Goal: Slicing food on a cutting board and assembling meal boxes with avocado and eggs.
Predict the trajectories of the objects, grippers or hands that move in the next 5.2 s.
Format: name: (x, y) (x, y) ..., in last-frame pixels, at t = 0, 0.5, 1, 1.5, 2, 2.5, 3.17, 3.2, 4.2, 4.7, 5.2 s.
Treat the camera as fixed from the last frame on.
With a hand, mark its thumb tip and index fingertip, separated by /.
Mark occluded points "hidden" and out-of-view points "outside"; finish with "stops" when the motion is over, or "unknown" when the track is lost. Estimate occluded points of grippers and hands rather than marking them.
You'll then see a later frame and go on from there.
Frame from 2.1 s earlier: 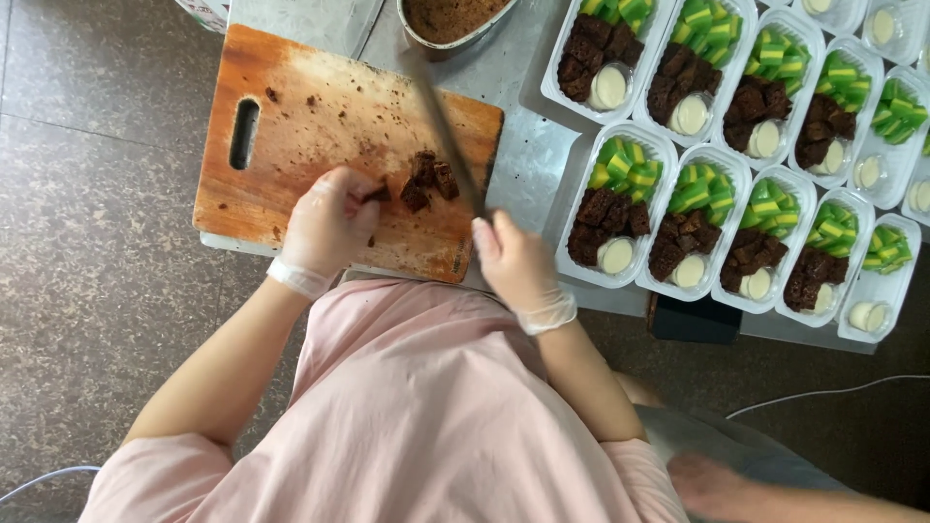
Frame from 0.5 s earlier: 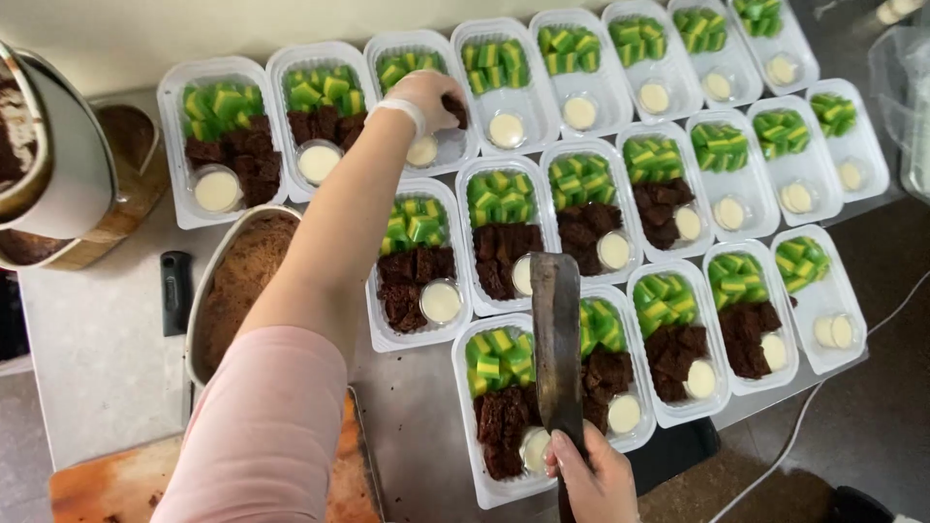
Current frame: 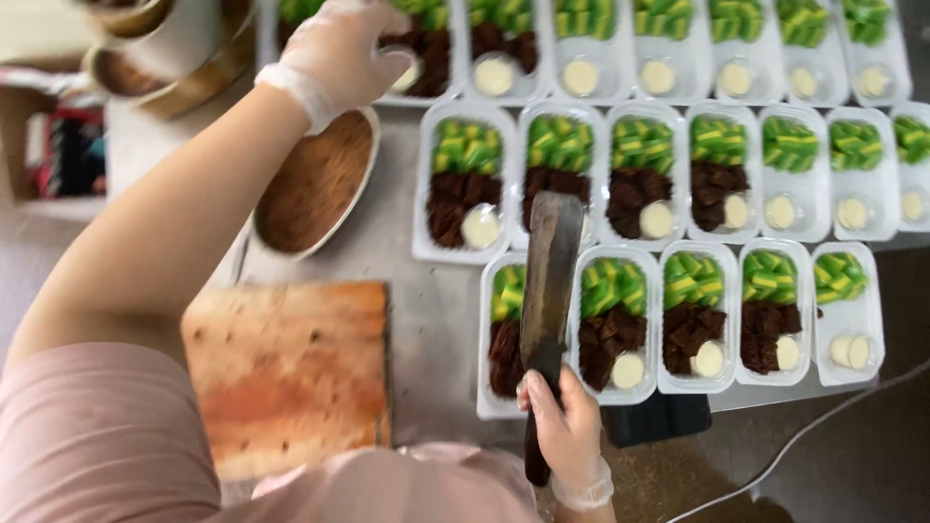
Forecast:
cleaver with wooden handle: (546, 320) (441, 390) (447, 324) (374, 310) stops
oval metal pan with brown cake: (315, 182) (346, 193) (279, 364) (315, 404) (278, 435) (296, 401) (288, 400) (285, 398) (296, 392) (299, 394) (291, 395)
small knife with black handle: (257, 202) (257, 202) (257, 202) (257, 202) (257, 202) (325, 210) (201, 409) (194, 412) (194, 415) (229, 419) (282, 429)
left hand: (406, 61)/(401, 27) (299, 226)/(293, 220) (208, 377)/(211, 368) (287, 375)/(277, 350) (275, 442)/(275, 416) (298, 418)/(291, 380) (300, 458)/(295, 404) (300, 458)/(296, 401) (309, 451)/(308, 395) (305, 443)/(308, 398) (302, 442)/(304, 398)
right hand: (533, 378)/(526, 384) (440, 463)/(453, 425) (444, 397)/(469, 350) (316, 281)/(322, 236) (221, 224)/(233, 191) (324, 182)/(345, 149) (259, 374)/(261, 378) (257, 385)/(256, 391) (215, 395)/(221, 387) (253, 397)/(262, 403) (298, 418)/(310, 419)

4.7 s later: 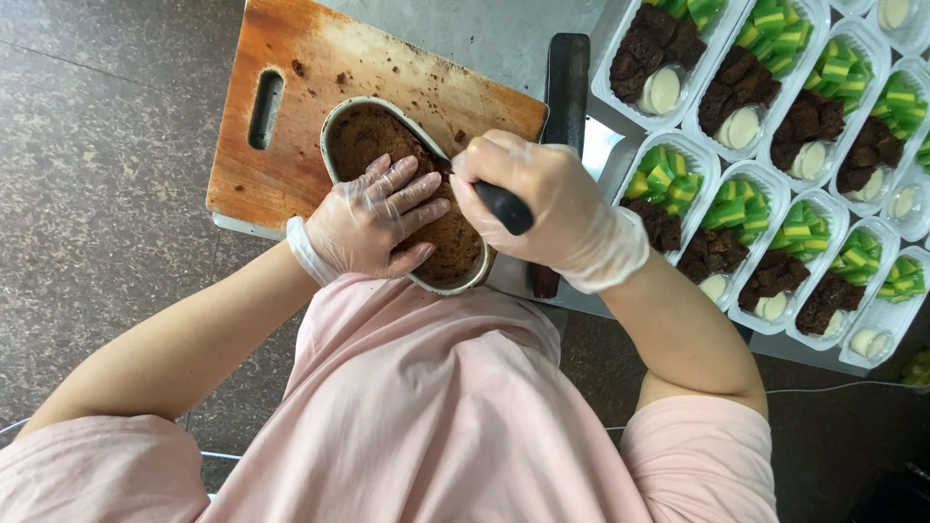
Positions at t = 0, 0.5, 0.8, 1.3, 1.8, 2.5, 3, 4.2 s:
small knife with black handle: (477, 189) (520, 224) (599, 234) (565, 253) (507, 236) (512, 237) (555, 239) (502, 245)
left hand: (425, 246)/(439, 204) (424, 243)/(437, 202) (434, 225)/(451, 179) (441, 222)/(443, 188) (438, 217)/(440, 189) (439, 213)/(436, 189) (436, 214)/(434, 189) (446, 240)/(437, 207)
right hand: (462, 177)/(473, 188) (500, 220)/(510, 227) (621, 225)/(635, 222) (565, 257)/(572, 253) (488, 240)/(506, 236) (495, 243)/(491, 230) (547, 227)/(551, 236) (496, 265)/(517, 275)

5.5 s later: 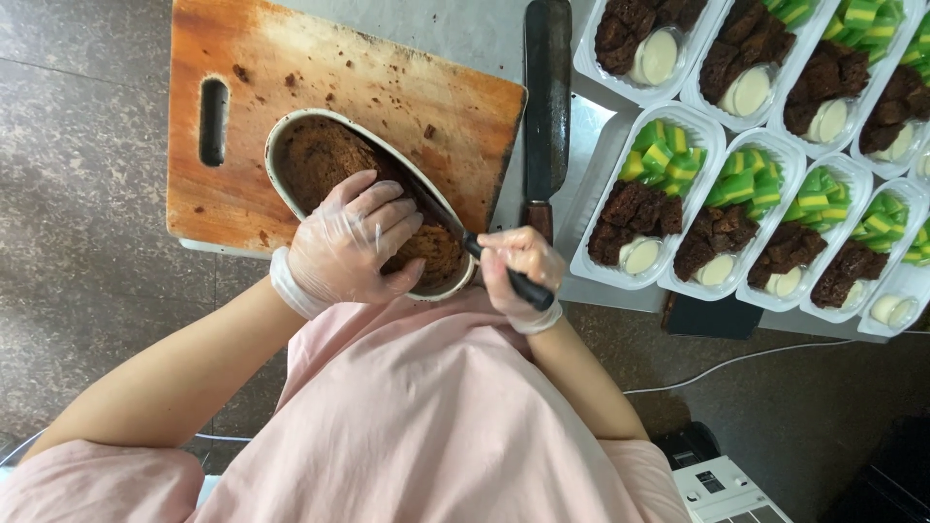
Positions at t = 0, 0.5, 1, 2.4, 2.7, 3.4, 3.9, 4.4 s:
oval metal pan with brown cake: (372, 203) (368, 204) (366, 199) (374, 202) (372, 202) (386, 187) (421, 193) (417, 194)
small knife with black handle: (474, 245) (460, 241) (463, 222) (494, 254) (487, 264) (628, 204) (548, 175) (500, 162)
left hand: (416, 262)/(414, 216) (412, 261)/(412, 216) (412, 251)/(411, 208) (448, 277)/(444, 232) (447, 274)/(445, 229) (426, 151)/(406, 127) (480, 242)/(489, 158) (483, 236)/(478, 172)
right hand: (491, 245)/(509, 262) (460, 261)/(481, 265) (469, 228)/(485, 228) (507, 262)/(525, 264) (485, 270)/(502, 280) (657, 252)/(684, 235) (549, 191)/(580, 161) (482, 176)/(488, 171)

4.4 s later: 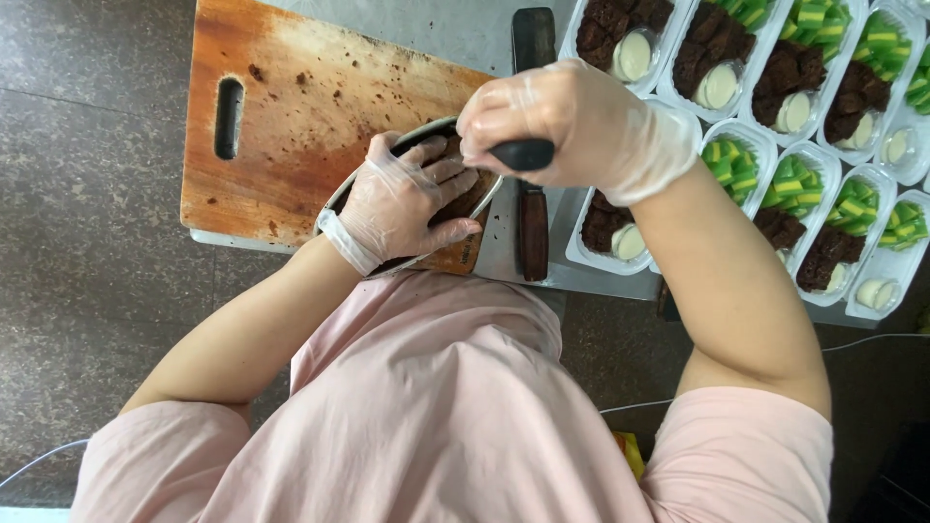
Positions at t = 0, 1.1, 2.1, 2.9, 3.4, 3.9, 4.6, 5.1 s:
small knife with black handle: (487, 150) (549, 169) (441, 142) (458, 141) (490, 144) (439, 135) (461, 112) (525, 133)
left hand: (477, 230)/(468, 171) (476, 219)/(467, 171) (445, 199)/(438, 156) (441, 194)/(438, 147) (428, 197)/(431, 141) (435, 214)/(442, 153) (436, 214)/(439, 159) (418, 197)/(411, 151)
right hand: (471, 164)/(476, 159) (539, 158)/(553, 159) (434, 149)/(434, 143) (442, 153)/(445, 148) (468, 160)/(480, 146) (415, 136)/(431, 131) (420, 111)/(441, 110) (549, 107)/(552, 112)

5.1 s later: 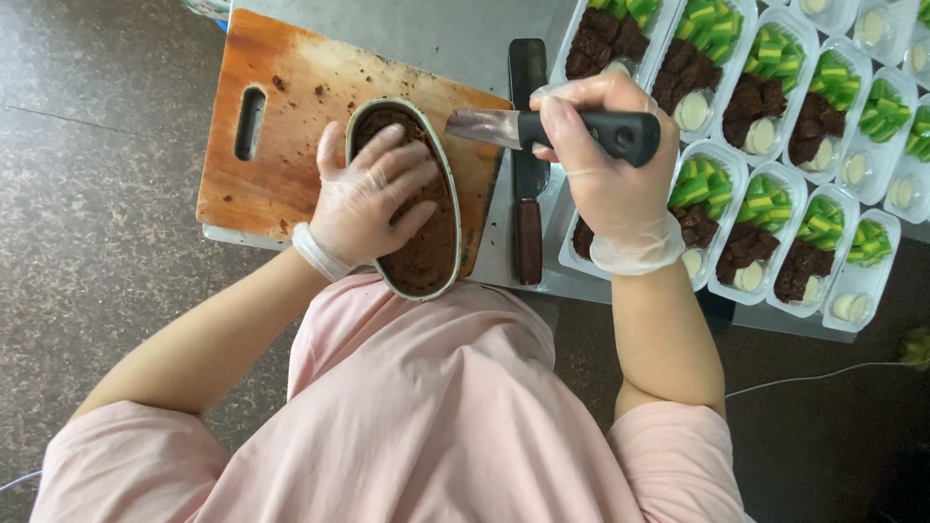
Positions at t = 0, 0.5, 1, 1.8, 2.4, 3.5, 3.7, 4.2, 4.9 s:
oval metal pan with brown cake: (404, 199) (407, 206) (403, 210) (402, 213) (399, 207) (390, 195) stops
small knife with black handle: (529, 129) (488, 168) (460, 195) (461, 232) (475, 232) (478, 220) (464, 215) (467, 226) (524, 229)
left hand: (423, 198)/(418, 154) (431, 254)/(448, 211) (427, 250)/(435, 218) (425, 250)/(434, 219) (421, 247)/(429, 220) (438, 236)/(428, 197) (437, 237)/(427, 199) (434, 232)/(429, 199) (434, 238)/(439, 189)
right hand: (551, 105)/(552, 111) (485, 169)/(497, 161) (446, 190)/(445, 178) (452, 226)/(457, 215) (473, 233)/(485, 230) (488, 234)/(491, 228) (470, 237)/(477, 234) (469, 241)/(480, 242) (535, 242)/(550, 236)

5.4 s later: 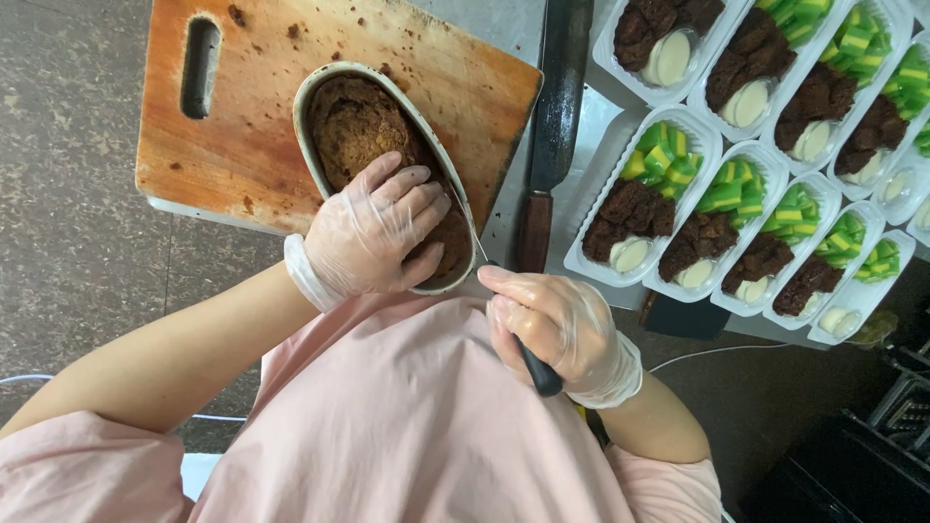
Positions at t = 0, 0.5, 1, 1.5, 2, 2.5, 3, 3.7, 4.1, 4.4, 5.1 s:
small knife with black handle: (493, 279) (487, 256) (483, 264) (489, 273) (483, 265) (496, 262) (557, 293) (504, 284) (508, 268) (547, 231) (634, 274)
left hand: (434, 248)/(441, 197) (434, 247)/(438, 200) (434, 250)/(434, 202) (435, 250)/(430, 208) (437, 247)/(427, 214) (436, 245)/(427, 213) (457, 280)/(469, 204) (461, 295)/(457, 224) (463, 288)/(457, 220) (467, 279)/(457, 212) (456, 262)/(479, 194)
right hand: (494, 302)/(507, 306) (492, 276)/(506, 277) (482, 268)/(490, 269) (494, 294)/(506, 296) (484, 272)/(496, 279) (504, 272)/(513, 272) (570, 299)/(594, 308) (503, 282)/(511, 281) (506, 277)/(516, 274) (550, 231)/(557, 233) (647, 305)/(684, 292)

